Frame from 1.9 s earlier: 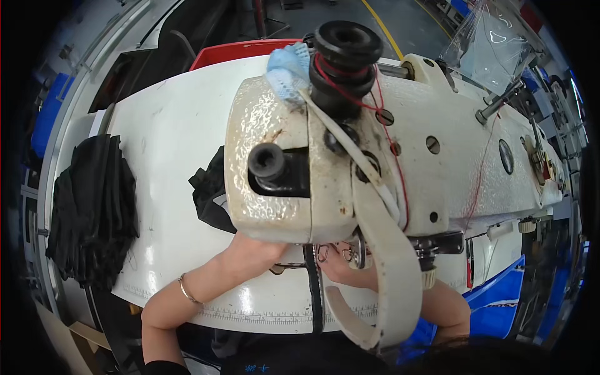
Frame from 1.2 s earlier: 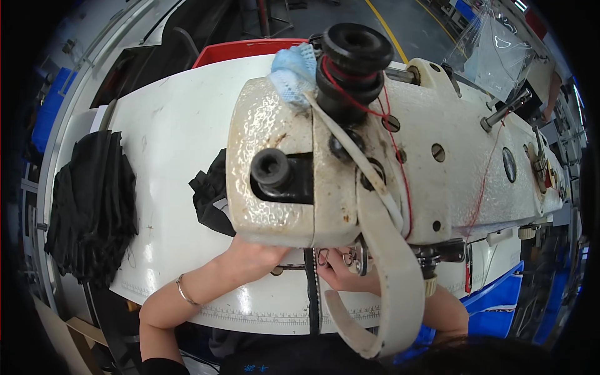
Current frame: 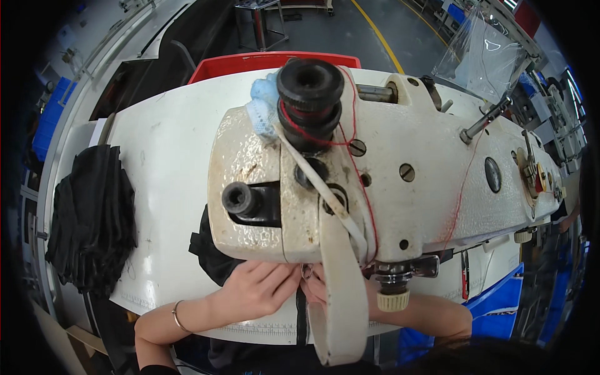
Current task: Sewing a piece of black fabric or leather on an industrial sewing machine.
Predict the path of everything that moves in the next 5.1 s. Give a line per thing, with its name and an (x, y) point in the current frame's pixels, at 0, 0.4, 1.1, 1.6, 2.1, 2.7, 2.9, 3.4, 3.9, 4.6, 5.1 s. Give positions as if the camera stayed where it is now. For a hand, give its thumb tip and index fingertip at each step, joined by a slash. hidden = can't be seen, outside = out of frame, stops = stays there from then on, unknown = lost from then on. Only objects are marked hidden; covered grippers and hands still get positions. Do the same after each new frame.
black fabric pouch with zipper: (216, 258) (216, 264) (211, 263) (239, 241) (249, 264) (225, 230) (218, 212) (254, 266) (256, 268) stops
left hand: (274, 284)/(294, 269) (277, 297)/(292, 277) (279, 285)/(294, 270) (253, 331)/(256, 322) (266, 335)/(266, 329) (191, 202)/(202, 201) (223, 290)/(232, 277) (278, 335)/(292, 324) (283, 336)/(296, 326) (283, 335)/(297, 323) (285, 324)/(300, 307)
right hand: (321, 298)/(321, 293) (328, 297)/(331, 296) (324, 284)/(311, 272) (316, 334)/(296, 330) (301, 360)/(297, 325) (317, 340)/(310, 330) (319, 343)/(312, 331) (316, 349)/(311, 338) (315, 352)/(312, 337) (315, 353)/(313, 339) (321, 339)/(314, 326)

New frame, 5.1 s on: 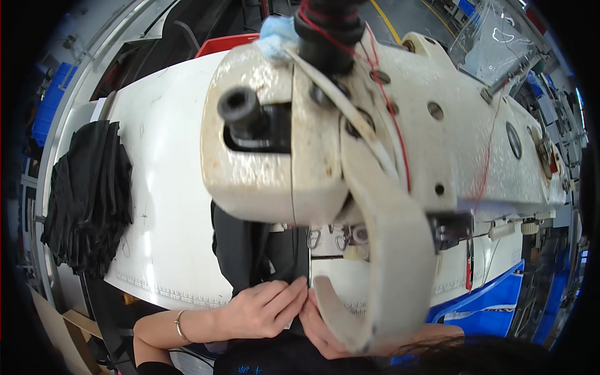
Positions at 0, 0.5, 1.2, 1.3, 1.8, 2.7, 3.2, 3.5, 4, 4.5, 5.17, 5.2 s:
black fabric pouch with zipper: (255, 248) (291, 262) (260, 238) (255, 234) (231, 214) (209, 244) (175, 228) (176, 236) (176, 231) (199, 178) stops
left hand: (283, 307)/(299, 288) (282, 244)/(297, 234) unknown
right hand: (320, 324)/(314, 309) (321, 262)/(313, 248) (336, 274)/(335, 264) (329, 269)/(329, 260) (334, 242)/(328, 221) (291, 341)/(278, 325) (260, 240)/(269, 240) (277, 243)/(283, 235) (296, 290)/(281, 277) (338, 230)/(316, 215) (319, 286)/(301, 271) (315, 302)/(295, 287)

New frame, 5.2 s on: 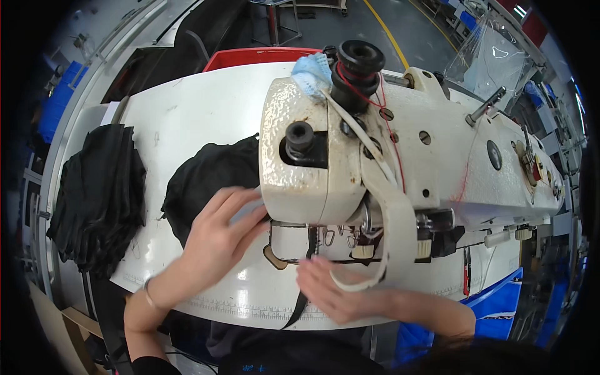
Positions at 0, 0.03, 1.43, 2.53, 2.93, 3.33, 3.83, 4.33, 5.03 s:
black fabric pouch with zipper: (214, 183) (214, 186) (210, 222) (217, 214) (205, 185) (210, 210) (205, 216) (197, 222) (193, 227)
left hand: (263, 234)/(267, 207) (252, 250)/(254, 222) (157, 201)/(178, 187) (281, 227)/(292, 208) (265, 213)/(279, 201) (282, 242)/(296, 227) (273, 237)/(287, 220) (273, 249)/(291, 234) (277, 248)/(295, 231)
right hand: (325, 290)/(309, 275) (321, 305)/(303, 290) (261, 246)/(262, 239) (311, 327)/(294, 293) (326, 259)/(311, 245) (318, 259)/(303, 238) (323, 274)/(311, 250) (320, 269)/(310, 251) (322, 269)/(316, 257)

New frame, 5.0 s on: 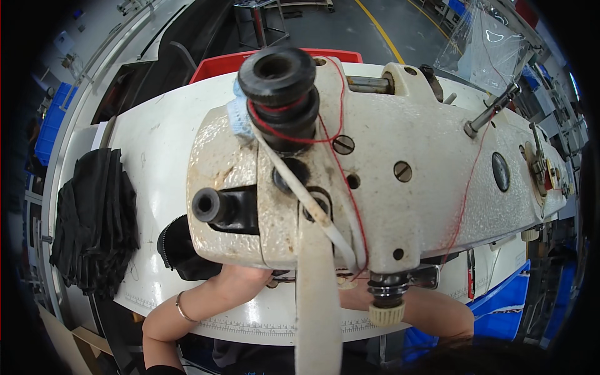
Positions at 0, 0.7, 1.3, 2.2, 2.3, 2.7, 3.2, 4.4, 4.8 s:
black fabric pouch with zipper: (184, 249) (204, 262) (199, 233) (199, 243) (199, 242) (209, 231) (223, 239) (206, 275) (205, 238)
left hand: (269, 264)/(285, 248) (285, 274)/(293, 257) (279, 261)/(291, 247) (277, 261)/(288, 247) (282, 256)/(292, 243) (281, 251)/(289, 241) (278, 276)/(284, 250) (285, 282)/(292, 270) (281, 257)/(291, 246)
right hand: (318, 282)/(311, 270) (331, 274)/(302, 264) (313, 280)/(298, 257) (316, 270)/(302, 255) (324, 267)/(307, 248) (328, 265)/(308, 251) (333, 259)/(321, 241) (311, 309)/(292, 288) (322, 275)/(304, 260)

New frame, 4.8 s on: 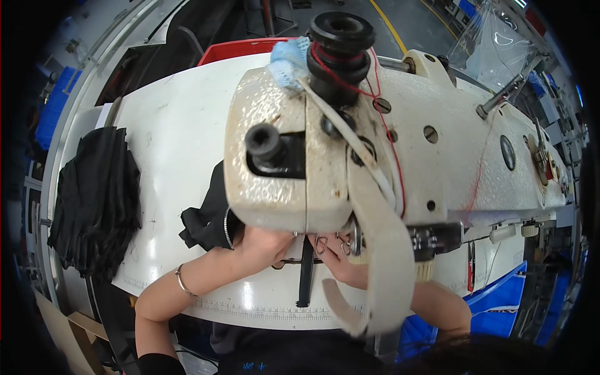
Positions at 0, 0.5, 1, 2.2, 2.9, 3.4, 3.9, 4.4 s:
black fabric pouch with zipper: (211, 217) (262, 254) (261, 250) (262, 258) hidden hidden hidden (231, 215)
left hand: (288, 239)/(298, 228) (278, 326)/(281, 321) (246, 273)/(256, 268) (296, 314)/(306, 300) (283, 240)/(298, 227) (282, 262)/(296, 250) (279, 261)/(296, 249) (286, 260)/(304, 245)
right hand: (326, 259)/(310, 243) (325, 314)/(314, 300) (325, 316)/(317, 308) (332, 319)/(323, 308) (328, 261)/(330, 255) (329, 260)/(326, 246) (333, 257)/(327, 246) (347, 249)/(331, 236)

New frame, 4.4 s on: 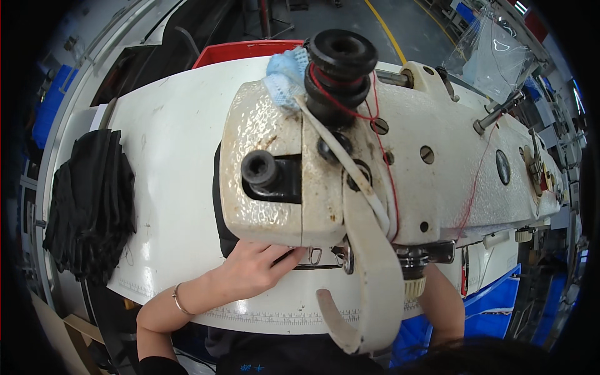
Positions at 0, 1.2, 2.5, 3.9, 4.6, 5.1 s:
black fabric pouch with zipper: (225, 220) (235, 149) (277, 312) (431, 316) hidden hidden
black fabric piece with pale stripe: hidden hidden hidden hidden (74, 209) (109, 28)
left hand: (280, 266)/(297, 251) (273, 210)/(286, 198) (226, 319)/(225, 299) (328, 323)/(345, 313) (76, 239)/(61, 224) (106, 224)/(108, 210)
right hand: (341, 255)/(324, 242) (329, 248)/(327, 236) (301, 322)/(293, 268) (415, 316)/(426, 304) (105, 241)/(94, 216) outside/(128, 17)

